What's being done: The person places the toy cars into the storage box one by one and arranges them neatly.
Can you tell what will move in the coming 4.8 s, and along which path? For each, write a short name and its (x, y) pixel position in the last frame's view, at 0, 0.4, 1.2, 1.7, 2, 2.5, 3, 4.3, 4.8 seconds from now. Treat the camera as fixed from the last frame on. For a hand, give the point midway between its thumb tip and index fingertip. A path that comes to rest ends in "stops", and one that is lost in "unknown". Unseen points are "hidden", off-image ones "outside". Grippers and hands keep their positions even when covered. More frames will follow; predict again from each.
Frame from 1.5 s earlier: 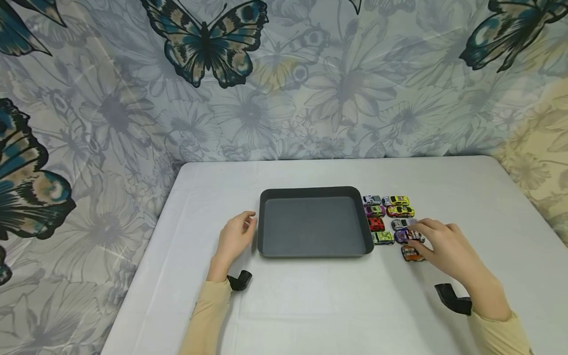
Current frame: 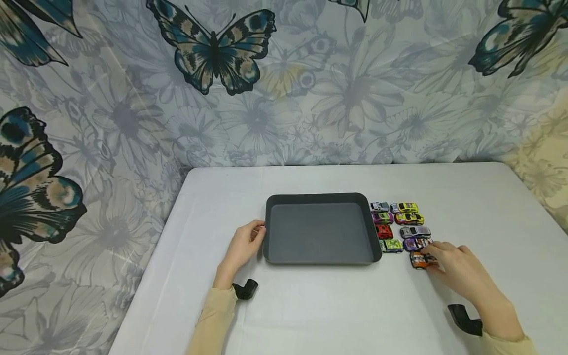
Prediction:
orange toy car: (423, 260) (422, 253) (381, 220) (351, 210) (334, 208) (312, 209) (300, 208) (282, 209) (279, 209)
right hand: (434, 263) (431, 255) (391, 224) (359, 212) (343, 210) (320, 210) (306, 211) (290, 210) (288, 210)

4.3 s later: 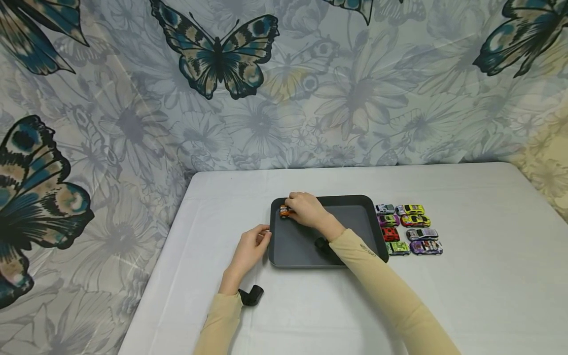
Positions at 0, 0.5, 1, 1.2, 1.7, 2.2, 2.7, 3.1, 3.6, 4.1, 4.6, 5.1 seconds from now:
purple and white toy car: (426, 248) (426, 248) (426, 248) (426, 248) (426, 248) (426, 248) (426, 248) (426, 248) (428, 248) (427, 247) (425, 247) (417, 236)
right hand: (295, 212) (292, 212) (292, 212) (295, 211) (333, 214) (371, 222) (407, 231) (427, 243) (439, 247) (438, 249) (438, 248) (430, 239)

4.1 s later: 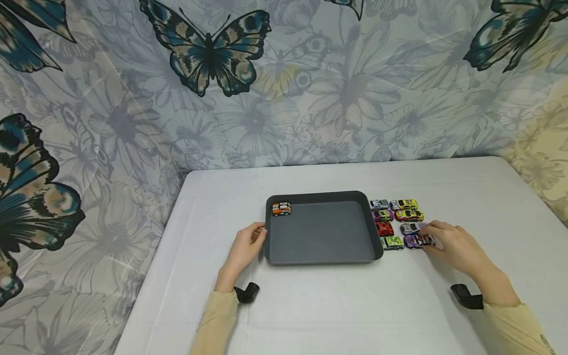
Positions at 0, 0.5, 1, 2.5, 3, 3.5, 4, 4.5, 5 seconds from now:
purple and white toy car: (420, 241) (419, 240) (412, 230) (335, 209) (315, 213) (299, 216) (289, 217) (284, 218) (280, 219)
right hand: (431, 243) (431, 242) (423, 233) (346, 212) (325, 216) (310, 218) (300, 219) (294, 219) (290, 221)

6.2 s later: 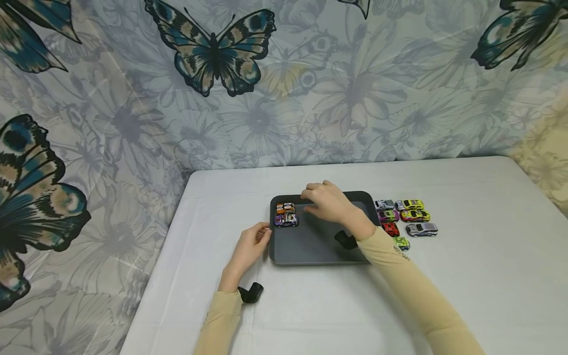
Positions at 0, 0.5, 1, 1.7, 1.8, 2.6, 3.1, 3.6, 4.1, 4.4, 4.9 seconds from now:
silver toy car: (422, 229) (422, 229) (422, 229) (422, 229) (422, 229) (424, 230) (425, 230) (423, 225) (408, 214) (386, 210) (348, 214)
right hand: (311, 206) (343, 201) (376, 205) (423, 223) (426, 225) (438, 230) (439, 230) (438, 227) (420, 218) (400, 214) (362, 215)

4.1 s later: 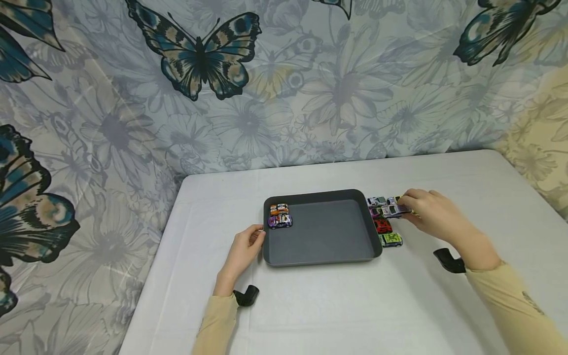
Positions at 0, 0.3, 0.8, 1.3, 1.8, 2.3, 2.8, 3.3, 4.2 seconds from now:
silver toy car: (397, 210) (376, 207) (339, 212) (313, 222) (298, 228) (287, 230) (281, 232) stops
right hand: (410, 213) (390, 210) (353, 213) (327, 224) (310, 228) (299, 230) (294, 233) (293, 232) (299, 221)

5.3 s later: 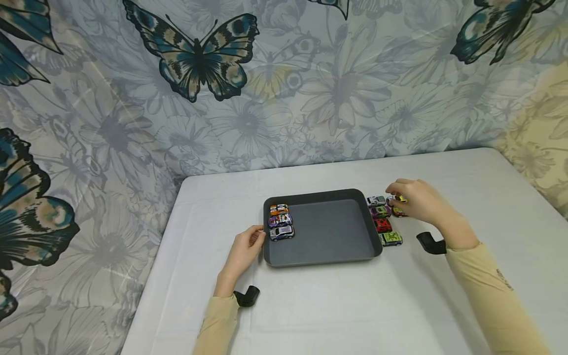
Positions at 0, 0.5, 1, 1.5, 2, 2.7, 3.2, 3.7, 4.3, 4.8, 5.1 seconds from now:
yellow toy car with red trim: (400, 211) (400, 211) (405, 210) (405, 210) (405, 209) (404, 205) (393, 199) (365, 204) (325, 217) (306, 228) (298, 230)
right hand: (397, 200) (419, 208) (421, 211) (420, 210) (420, 211) (419, 209) (408, 204) (379, 208) (338, 220) (320, 230) (311, 233)

